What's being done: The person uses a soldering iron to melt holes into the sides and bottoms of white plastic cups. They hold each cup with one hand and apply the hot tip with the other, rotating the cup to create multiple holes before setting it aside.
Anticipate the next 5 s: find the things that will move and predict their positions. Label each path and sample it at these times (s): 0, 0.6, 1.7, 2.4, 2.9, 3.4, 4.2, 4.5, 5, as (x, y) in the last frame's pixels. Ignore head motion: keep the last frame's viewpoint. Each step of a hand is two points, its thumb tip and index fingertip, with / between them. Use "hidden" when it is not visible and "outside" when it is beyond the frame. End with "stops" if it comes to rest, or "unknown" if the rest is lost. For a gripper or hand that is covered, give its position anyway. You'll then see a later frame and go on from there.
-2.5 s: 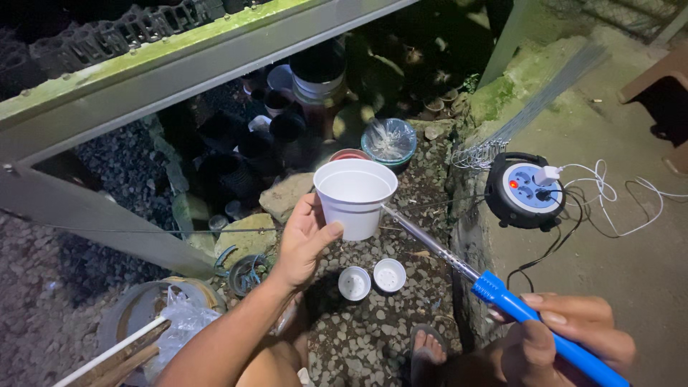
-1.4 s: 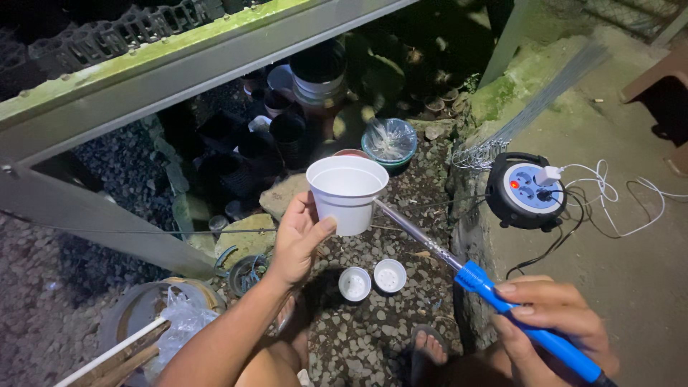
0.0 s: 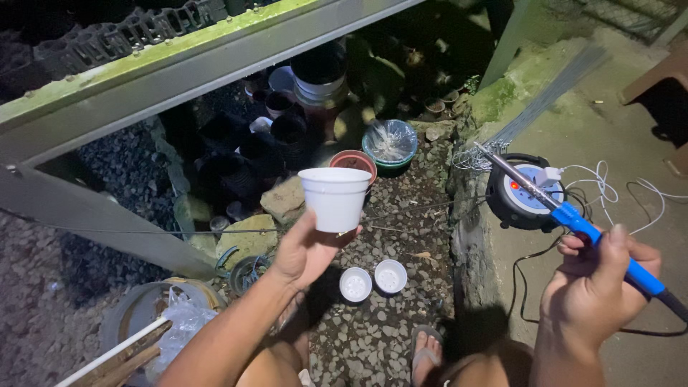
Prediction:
blue-handled soldering iron: (570, 218) (588, 208) (516, 246) (509, 310) (504, 305) (504, 303) (504, 296) stops
white plastic cup: (334, 199) (355, 201) (371, 224) (362, 198) stops
left hand: (311, 209)/(340, 190) (332, 224)/(348, 194) (332, 220)/(366, 213) (324, 211)/(348, 183) (326, 214)/(346, 184) (326, 214)/(345, 191) (328, 218)/(337, 191) stops
right hand: (614, 238)/(615, 248) (621, 234)/(625, 241) (571, 267)/(563, 268) (550, 332)/(586, 339) (557, 338)/(580, 333) (556, 336)/(572, 334) (557, 329)/(574, 324) (553, 326)/(575, 322) (548, 324)/(572, 319)

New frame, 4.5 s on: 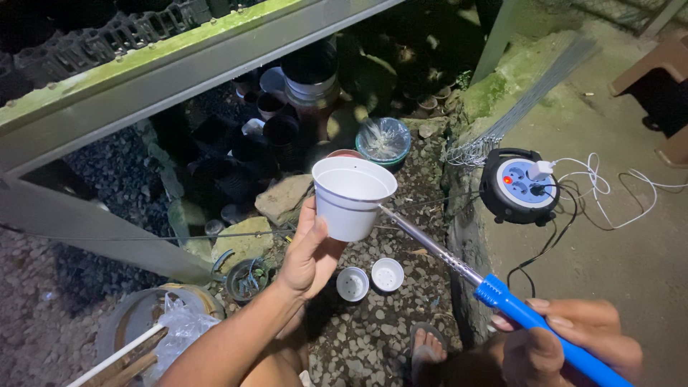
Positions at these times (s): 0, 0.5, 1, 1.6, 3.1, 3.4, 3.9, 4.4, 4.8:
blue-handled soldering iron: (495, 293) (493, 291) (483, 287) (490, 274) (469, 180) (472, 184) (478, 189) (485, 195) (490, 203)
white plastic cup: (351, 198) (351, 198) (349, 196) (348, 194) (87, 328) outside outside outside outside
left hand: (320, 220)/(328, 193) (318, 221)/(328, 194) (316, 218)/(326, 192) (315, 216)/(325, 188) (191, 309)/(168, 273) outside outside outside/(148, 385) (350, 298)/(349, 288)
right hand: (544, 323)/(566, 318) (539, 321)/(563, 315) (513, 317)/(546, 313) (546, 292)/(547, 304) (488, 187)/(492, 188) (482, 204)/(480, 203) (479, 215)/(479, 215) (506, 200)/(507, 199) (513, 208)/(513, 207)

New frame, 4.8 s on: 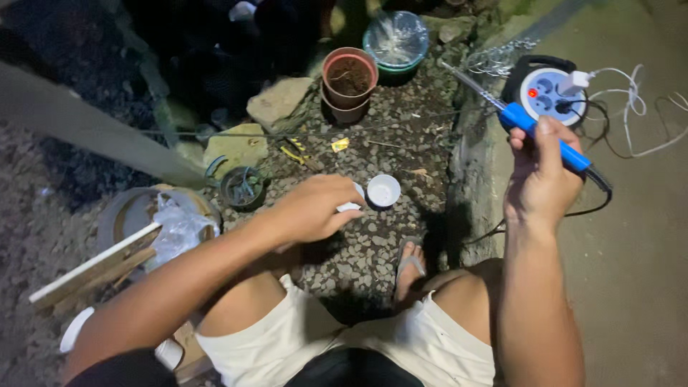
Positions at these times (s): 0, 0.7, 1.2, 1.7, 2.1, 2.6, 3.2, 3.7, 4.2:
blue-handled soldering iron: (519, 118) (516, 120) (508, 119) (508, 108) (489, 95) (476, 103) (599, 224) (545, 238) (541, 233)
white plastic cup: (351, 199) (342, 196) (343, 197) (354, 174) (428, 163) (418, 157) (363, 115) stops
left hand: (347, 216)/(346, 207) (340, 189)/(335, 185) (328, 184)/(329, 186) (346, 166)/(339, 163) (401, 157)/(409, 155) (428, 193)/(406, 138) (359, 147)/(347, 88) (358, 151)/(345, 88) (359, 153)/(347, 89)
right hand: (547, 125)/(547, 124) (560, 134)/(543, 129) (542, 135)/(535, 129) (523, 124)/(533, 117) (497, 104)/(510, 102) (488, 108)/(503, 104) (667, 251)/outside (596, 252)/(596, 260) (595, 249)/(594, 264)

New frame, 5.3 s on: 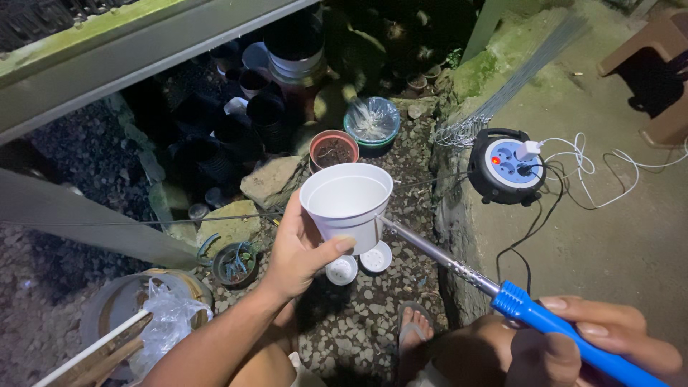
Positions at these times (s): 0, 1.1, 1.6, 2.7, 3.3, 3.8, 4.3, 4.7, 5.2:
blue-handled soldering iron: (514, 303) (507, 294) (497, 286) (569, 225) (523, 239) (452, 268) (523, 297) (504, 302) (500, 300)
white plastic cup: (347, 206) (343, 203) (340, 200) (342, 208) (368, 219) (374, 225) (355, 198) stops
left hand: (348, 244)/(330, 183) (346, 243)/(325, 182) (343, 236)/(321, 176) (336, 224)/(346, 195) (356, 263)/(359, 196) (345, 269)/(364, 205) (338, 229)/(347, 188) (341, 230)/(338, 179) (342, 233)/(338, 179)
right hand: (554, 312)/(587, 329) (545, 316)/(579, 316) (524, 313)/(563, 304) (603, 253)/(613, 262) (558, 266)/(579, 268) (478, 301)/(514, 291) (550, 320)/(575, 327) (545, 317)/(580, 324) (541, 317)/(579, 322)

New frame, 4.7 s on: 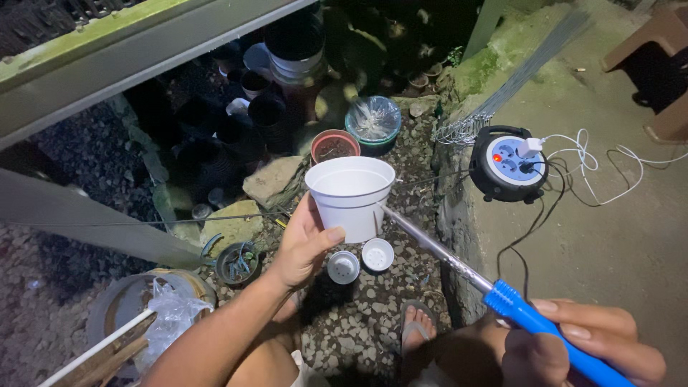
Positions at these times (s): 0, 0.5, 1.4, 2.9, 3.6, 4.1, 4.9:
blue-handled soldering iron: (504, 301) (500, 299) (499, 296) (497, 280) (586, 236) (581, 222) (532, 215)
white plastic cup: (350, 198) (351, 199) (348, 195) (345, 192) (337, 189) (338, 196) (372, 219)
left hand: (340, 231)/(337, 180) (341, 233)/(337, 180) (344, 235)/(331, 175) (341, 233)/(325, 178) (316, 209)/(332, 179) (336, 220)/(344, 188) (343, 260)/(358, 197)
right hand: (546, 316)/(582, 323) (541, 316)/(580, 321) (534, 315)/(574, 318) (539, 317)/(558, 307) (623, 274)/(621, 278) (615, 252)/(619, 257) (576, 227)/(570, 235)

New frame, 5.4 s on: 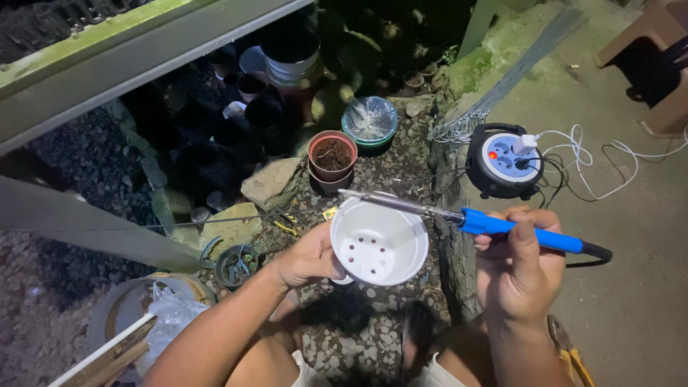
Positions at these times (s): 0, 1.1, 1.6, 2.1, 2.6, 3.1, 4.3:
blue-handled soldering iron: (477, 223) (496, 307) (494, 303) (492, 300) (487, 293) (484, 291) (477, 286)
white plastic cup: (378, 240) (347, 193) (349, 194) (348, 194) (344, 192) stops
left hand: (338, 274)/(365, 220) (347, 233)/(331, 177) (348, 234)/(332, 179) (350, 236)/(332, 179) (351, 234)/(327, 180) (350, 233)/(326, 181) (345, 230)/(320, 184)
right hand: (530, 228)/(526, 223) (527, 322)/(559, 327) (538, 329)/(560, 328) (532, 326)/(555, 328) (517, 322)/(552, 317) (511, 319)/(548, 312) (499, 313)/(528, 304)

